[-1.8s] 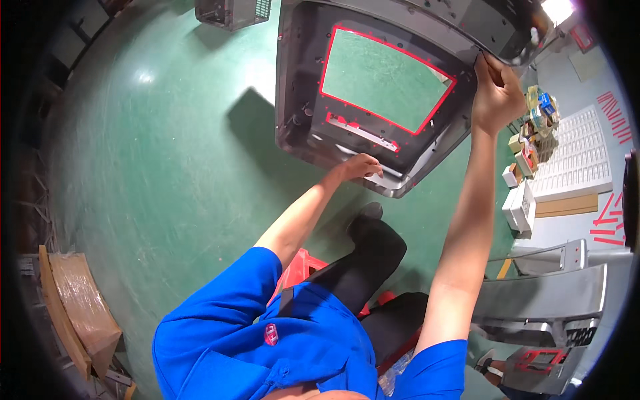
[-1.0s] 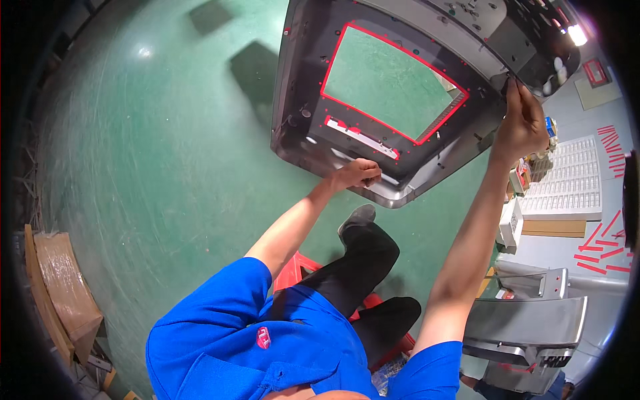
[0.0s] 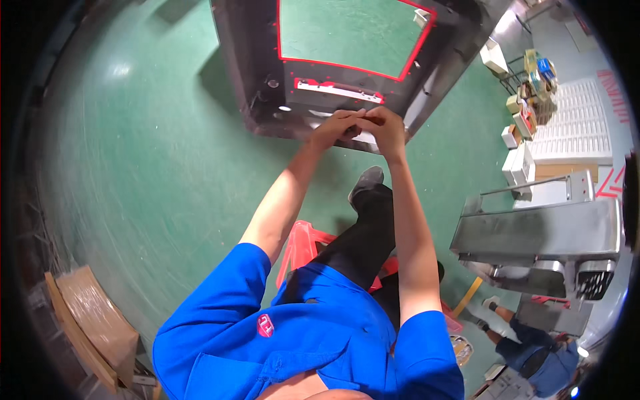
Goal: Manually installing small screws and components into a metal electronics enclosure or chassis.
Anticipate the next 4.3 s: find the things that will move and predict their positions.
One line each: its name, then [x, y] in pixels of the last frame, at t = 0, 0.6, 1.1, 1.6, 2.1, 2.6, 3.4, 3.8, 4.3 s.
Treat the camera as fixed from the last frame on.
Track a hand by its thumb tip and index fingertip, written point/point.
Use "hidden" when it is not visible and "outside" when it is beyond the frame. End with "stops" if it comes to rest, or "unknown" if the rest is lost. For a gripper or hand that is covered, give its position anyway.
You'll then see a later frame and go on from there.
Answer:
gray metal enclosure with red-edged window: [350, 50] [351, 18] [352, 8] [353, 10] [348, 24] [338, 56] [312, 61] stops
gray metal enclosure with red-edged window: [540, 235] [540, 235] [540, 235] [540, 235] [540, 235] [540, 235] [540, 235] [540, 235] [524, 313]
left hand: [361, 111]/[361, 128] [360, 121]/[363, 123] [360, 123]/[365, 122] [366, 120]/[366, 122] [370, 112]/[371, 116] [368, 108]/[373, 114] [335, 121]/[338, 122] [432, 240]/[439, 233] [459, 265]/[469, 249]
right hand: [357, 121]/[362, 117] outside unknown

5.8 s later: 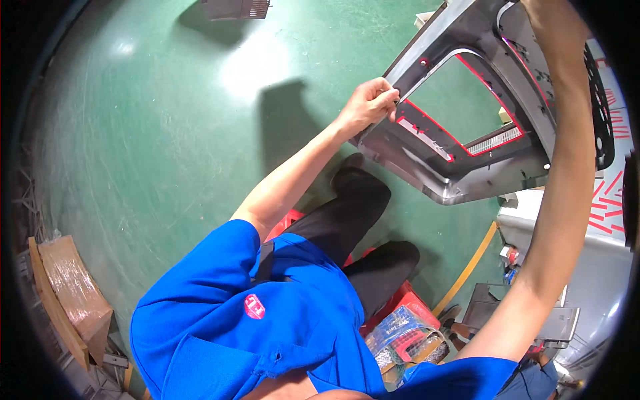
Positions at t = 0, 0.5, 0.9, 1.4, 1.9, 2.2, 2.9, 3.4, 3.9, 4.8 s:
gray metal enclosure with red-edged window: [480, 100] [495, 102] [484, 99] [494, 103] [505, 124] [505, 124] [468, 124] [484, 177] [494, 200] [482, 206]
left hand: [396, 90]/[396, 99] [392, 91]/[395, 109] [393, 94]/[393, 113] [395, 101]/[396, 119] [383, 126]/[395, 131] [398, 164]/[409, 165] [389, 156]/[401, 140] [390, 184]/[409, 163] [404, 205]/[423, 184] [402, 216]/[422, 197]

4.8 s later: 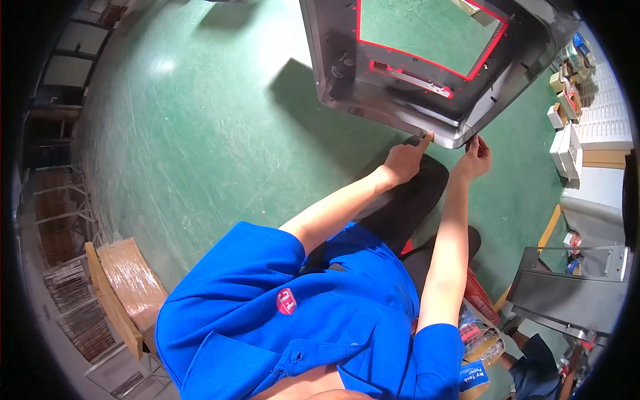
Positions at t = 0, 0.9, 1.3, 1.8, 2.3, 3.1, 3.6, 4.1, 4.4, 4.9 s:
gray metal enclosure with red-edged window: [425, 55] [551, 239] stops
gray metal enclosure with red-edged window: [568, 290] [568, 290] [568, 290] [568, 290] [568, 290] [568, 290] [568, 290] [568, 290] [568, 290] [553, 319]
handful of small dark screws: hidden hidden hidden hidden hidden outside [459, 359] [440, 320] [427, 306] [419, 298]
left hand: [412, 159]/[430, 131] [432, 262]/[437, 265] [424, 274]/[424, 278] [427, 282]/[424, 286] [424, 283]/[422, 281] [451, 314]/[448, 321] [469, 345]/[473, 358] [455, 312]/[461, 321] [442, 300]/[445, 308] [433, 291]/[432, 299]
right hand: [476, 137]/[476, 137] [507, 381]/[509, 376] [470, 366]/[472, 370] [470, 363]/[468, 365] [473, 366]/[469, 368] outside [454, 352]/[453, 361] [499, 343]/[500, 333] [499, 342]/[504, 336] [505, 350]/[504, 348]

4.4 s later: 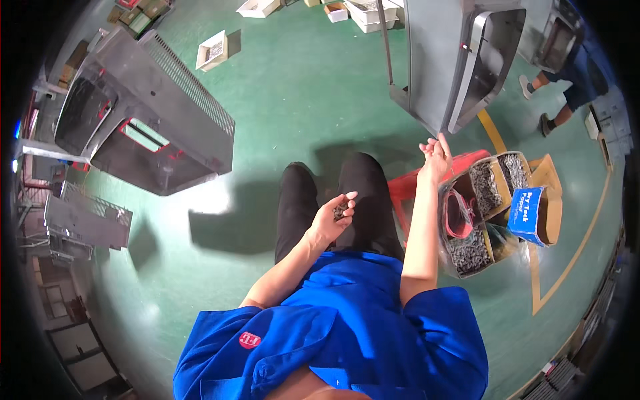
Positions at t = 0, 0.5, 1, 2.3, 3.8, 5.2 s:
gray metal enclosure with red-edged window: [458, 60] [466, 68] [451, 52] [433, 56] [458, 28] [465, 13]
handful of small dark screws: [340, 212] [337, 216] [319, 219] [320, 220] [323, 221] [340, 208]
left hand: [342, 196]/[353, 195] [338, 201]/[346, 204] [320, 205]/[325, 211] [322, 207]/[328, 212] [324, 205]/[330, 207] [342, 191]/[348, 197]
right hand: [438, 141]/[437, 133] [461, 135]/[459, 135] [444, 108]/[446, 108] [365, 93]/[389, 73] [399, 121]/[405, 113] [515, 10]/[522, 14]

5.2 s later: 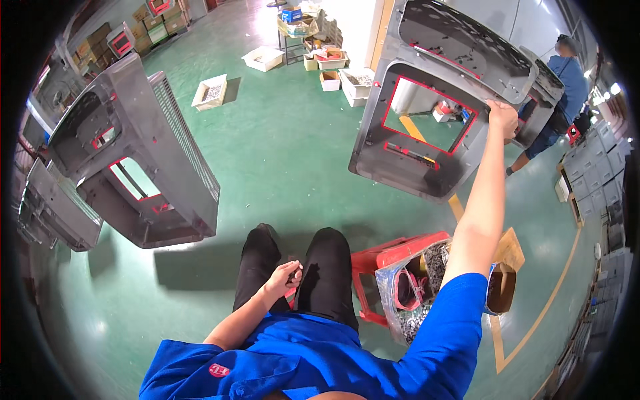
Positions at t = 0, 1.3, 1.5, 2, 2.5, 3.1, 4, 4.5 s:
gray metal enclosure with red-edged window: [440, 105] [429, 117] [430, 116] [438, 113] [438, 113] [438, 113] [419, 121] [435, 112]
handful of small dark screws: [292, 277] [288, 286] [293, 288] [306, 259] [314, 250] [289, 275] [276, 285] [275, 283]
left hand: [296, 262]/[300, 268] [293, 271]/[296, 278] [296, 274]/[299, 281] [311, 238]/[310, 256] [323, 230]/[325, 246] [296, 259]/[297, 268] [281, 268]/[283, 276] [282, 266]/[283, 275]
right hand: [490, 101]/[497, 104] [490, 97]/[496, 102] [489, 99]/[496, 105] [331, 236]/[330, 231] [477, 150]/[476, 149] [512, 159]/[511, 159] [467, 144]/[471, 145] [478, 138]/[480, 140]

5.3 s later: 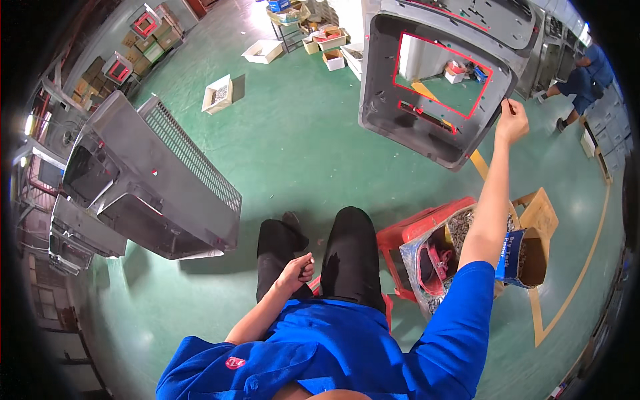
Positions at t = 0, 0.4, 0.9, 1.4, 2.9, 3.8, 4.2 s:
gray metal enclosure with red-edged window: [445, 75] [431, 72] [402, 69] [394, 71] [404, 81] stops
left hand: [308, 254]/[311, 263] [308, 259]/[311, 267] [307, 262]/[310, 270] [308, 262]/[311, 270] [382, 294]/[382, 299] [337, 250]/[345, 258] [333, 246]/[343, 249]
right hand: [506, 99]/[509, 101] [497, 88]/[499, 95] [475, 80]/[474, 85] [467, 80]/[465, 85] [380, 155]/[378, 156] [340, 262]/[340, 257] [333, 264]/[330, 260]

